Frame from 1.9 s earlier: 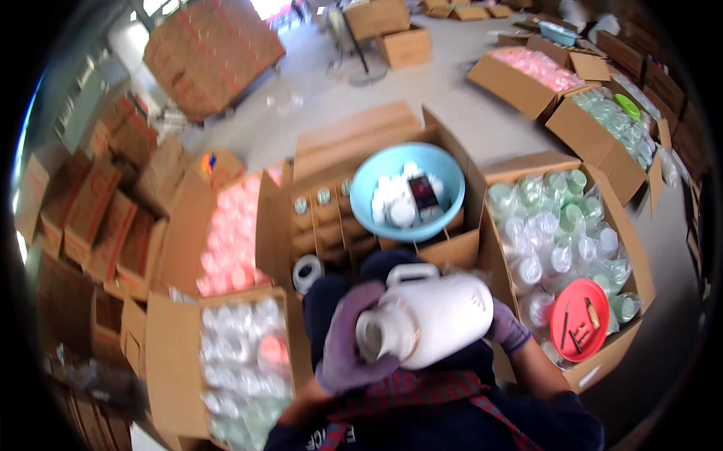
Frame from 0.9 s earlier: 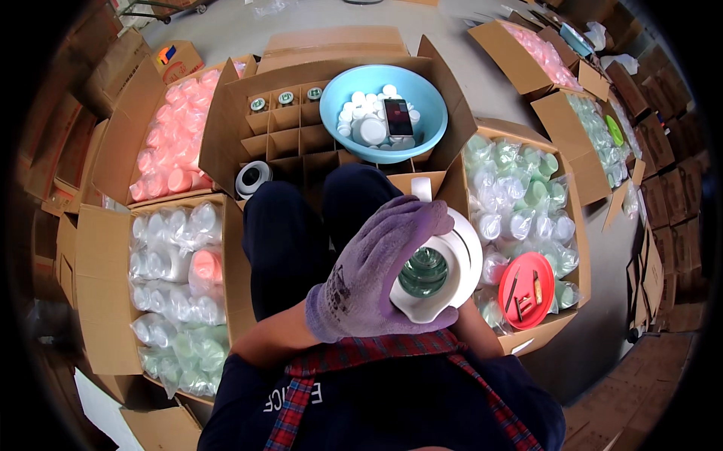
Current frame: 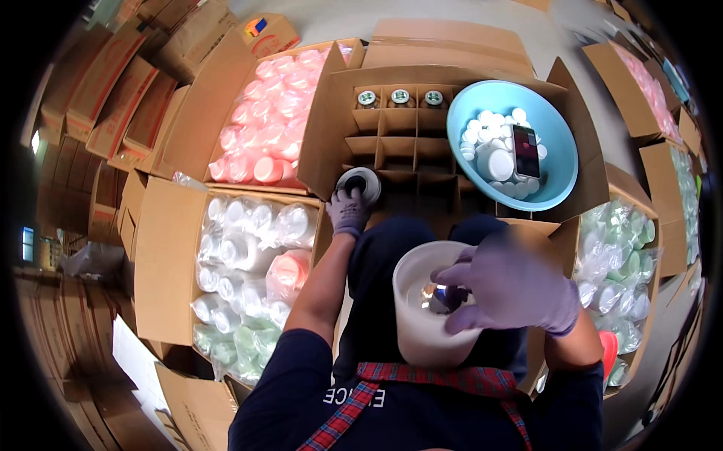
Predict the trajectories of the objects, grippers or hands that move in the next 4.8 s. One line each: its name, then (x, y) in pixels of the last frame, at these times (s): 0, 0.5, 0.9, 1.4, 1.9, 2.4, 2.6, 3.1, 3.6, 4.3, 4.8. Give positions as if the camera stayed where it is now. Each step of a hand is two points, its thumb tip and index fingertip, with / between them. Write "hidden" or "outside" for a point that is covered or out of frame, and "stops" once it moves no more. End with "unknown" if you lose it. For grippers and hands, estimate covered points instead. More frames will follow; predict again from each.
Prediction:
white thermos jug: (435, 310) (454, 301) (447, 346) (439, 340) (420, 329) (426, 329) (446, 300) (443, 333) (436, 328) (439, 363) (442, 382)
silver glass liner: (438, 293) (455, 297) hidden hidden hidden hidden hidden hidden hidden hidden hidden
white jug base with black plug: (358, 186) (438, 172) (452, 296) (445, 289) (436, 287) (441, 275) (450, 261) (453, 275) (448, 272) (474, 375) (456, 372)
left hand: (370, 212)/(357, 189) (388, 240)/(362, 153) (400, 345)/(445, 297) (399, 311)/(421, 298) (382, 241)/(389, 212) (380, 244)/(385, 218) (407, 247)/(416, 206) (415, 292)/(438, 249) (405, 254)/(419, 219) (456, 318)/(462, 317) (421, 394)/(445, 323)
right hand: (450, 304)/(456, 269) (463, 209)/(450, 167) (495, 338)/(471, 285) (489, 322)/(467, 299) (445, 422)/(453, 346) (444, 424)/(458, 333) (434, 408)/(447, 323) (472, 329)/(477, 259) (473, 330)/(476, 245) (498, 404)/(482, 391) (457, 429)/(455, 400)

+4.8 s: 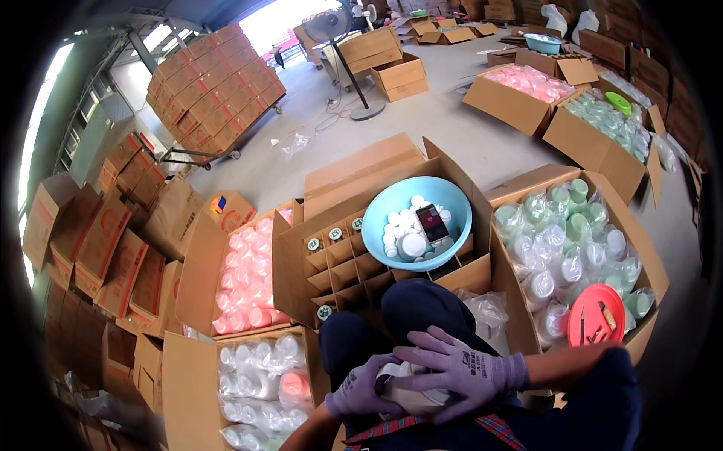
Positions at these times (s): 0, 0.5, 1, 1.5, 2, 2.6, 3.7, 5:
white thermos jug: (412, 395) (391, 386) (402, 384) (419, 397) (407, 412) (420, 406) (423, 397) (364, 361)
white jug base with black plug: (420, 383) (411, 385) (414, 376) (440, 393) (442, 412) (459, 402) (460, 395) hidden
small brass key tool: hidden hidden hidden hidden (438, 413) (462, 386) (460, 376) hidden
left hand: (405, 412)/(397, 356) (369, 413)/(354, 381) (391, 404)/(364, 368) (393, 379)/(393, 368) (398, 393)/(407, 378) (423, 433)/(393, 418) (418, 430)/(383, 416) (362, 395)/(350, 375)
right hand: (434, 418)/(397, 382) (428, 403)/(410, 385) (476, 334)/(481, 312) (606, 326)/(611, 321) (469, 427)/(454, 423) (468, 381)/(472, 377) (471, 382)/(471, 367) (409, 396)/(404, 339)

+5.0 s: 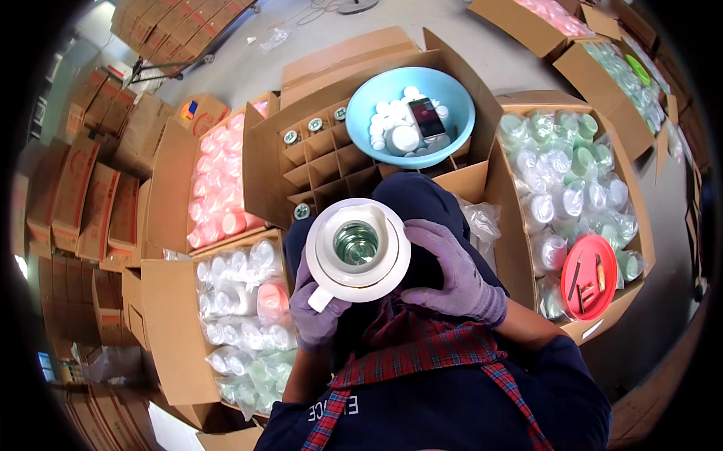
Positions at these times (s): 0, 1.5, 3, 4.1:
white thermos jug: (357, 254) (365, 273) (391, 287) (372, 261)
white cup lid: (403, 139) (403, 139) (369, 246) (345, 218)
left hand: (353, 295)/(339, 271) (367, 270)/(363, 260) (385, 320)/(382, 291) (427, 290)/(404, 263)
right hand: (405, 299)/(408, 230) (356, 223)/(327, 196) (393, 262)/(351, 219) (341, 227)/(336, 212)

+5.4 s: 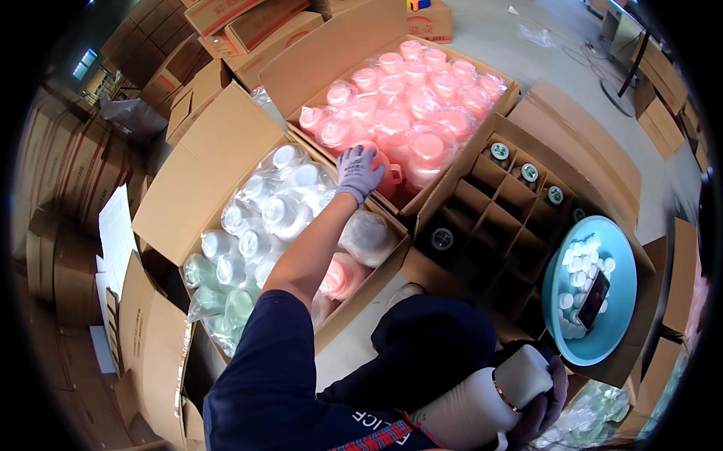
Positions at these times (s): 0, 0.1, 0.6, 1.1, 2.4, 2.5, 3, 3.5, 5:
white thermos jug: (469, 412) (470, 409) (468, 410) (448, 421) (448, 421) (448, 421) (447, 431) (449, 424) (401, 177)
white cup lid: (524, 374) (527, 372) (524, 374) (502, 378) (502, 378) (502, 378) (509, 394) (483, 404) (410, 152)
clear plastic bag: (427, 152) (431, 155) (442, 123) (551, 244) (535, 315) (521, 325) (515, 398) (501, 416) (406, 161)
left hand: (387, 170)/(380, 156) (410, 174)/(407, 156) (431, 107)/(447, 98) (479, 300)/(530, 209) (485, 311)/(479, 314) (462, 344)/(463, 339) (419, 419)/(432, 408) outside/(423, 440) (386, 162)/(387, 158)
right hand: (540, 399)/(558, 368) (542, 398)/(560, 367) (543, 392)/(560, 358) (613, 225)/(614, 221) (559, 352)/(566, 338) (528, 385)/(539, 367) outside outside (470, 401)/(455, 390)

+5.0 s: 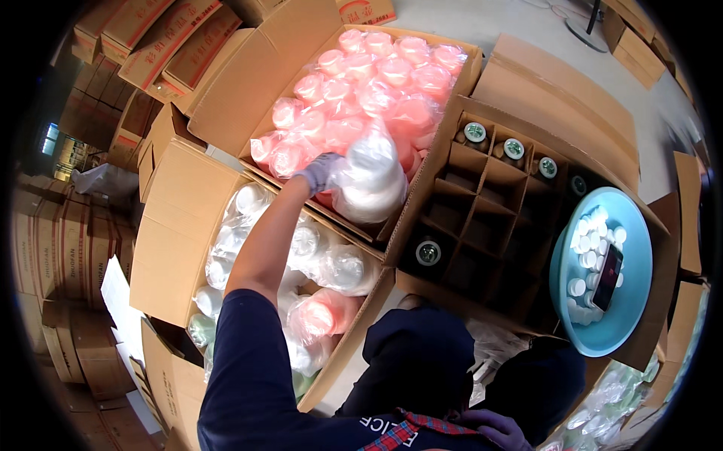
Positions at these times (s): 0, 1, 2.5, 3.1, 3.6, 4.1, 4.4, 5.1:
white cup lid: (371, 160) (364, 196) hidden hidden hidden hidden hidden hidden
clear plastic bag: (369, 171) (366, 193) hidden hidden hidden hidden hidden hidden
pink thermos jug: (328, 189) (332, 184) (473, 439) stops
pink jug base with black plug: hidden hidden (512, 439) (537, 356) (544, 328) (550, 327) (551, 309) (581, 267)
left hand: (347, 179)/(349, 173) (338, 160)/(341, 157) outside/(467, 428) (535, 351)/(545, 318) (537, 322)/(536, 288) (539, 332)/(549, 289) (543, 339)/(557, 292) (504, 391)/(533, 356)
right hand: (476, 429)/(463, 416) (461, 435)/(441, 413) (532, 433)/(574, 399) (553, 349)/(584, 311) (552, 341)/(571, 310) (559, 335)/(561, 314) (539, 332)/(567, 290) (573, 263)/(591, 259)

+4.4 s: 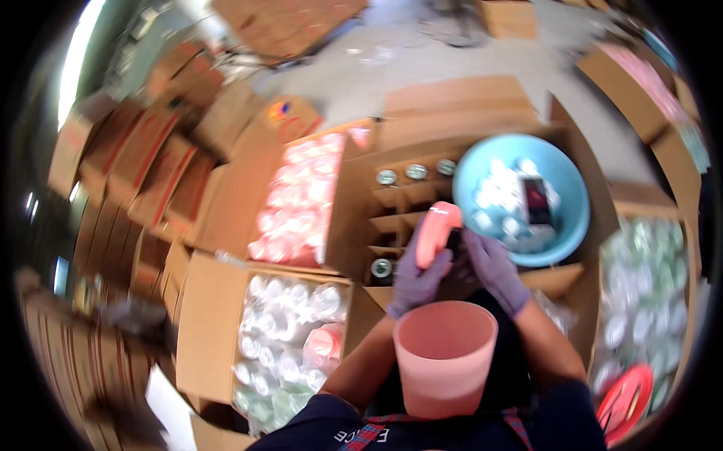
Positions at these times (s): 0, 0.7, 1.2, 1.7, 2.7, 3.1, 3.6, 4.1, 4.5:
pink thermos jug: (444, 359) (444, 359) (394, 325) (344, 303) (325, 405) (332, 400) (368, 427) stops
pink jug base with black plug: (438, 233) (499, 210) (510, 260) stops
pink cup lid: hidden hidden (482, 376) (437, 420) (441, 434) (441, 434) (441, 434) (441, 434) hidden
thin metal blade: (609, 404) (609, 404) (609, 404) (609, 404) (609, 404) (567, 429) outside (435, 446) (431, 447)
left hand: (446, 254)/(435, 221) (402, 283)/(422, 258) (319, 341)/(332, 335) (274, 310)/(302, 289) (306, 372)/(336, 372) (320, 370)/(342, 368) (363, 429)/(381, 398) (368, 422)/(385, 400) (366, 414)/(385, 399)
right hand: (455, 259)/(468, 223) (489, 211)/(512, 200) (508, 373)/(504, 307) (443, 435)/(430, 403) (593, 367)/(596, 361) (620, 372)/(618, 371) outside/(465, 447) (456, 447)/(457, 442) (453, 438)/(455, 430)

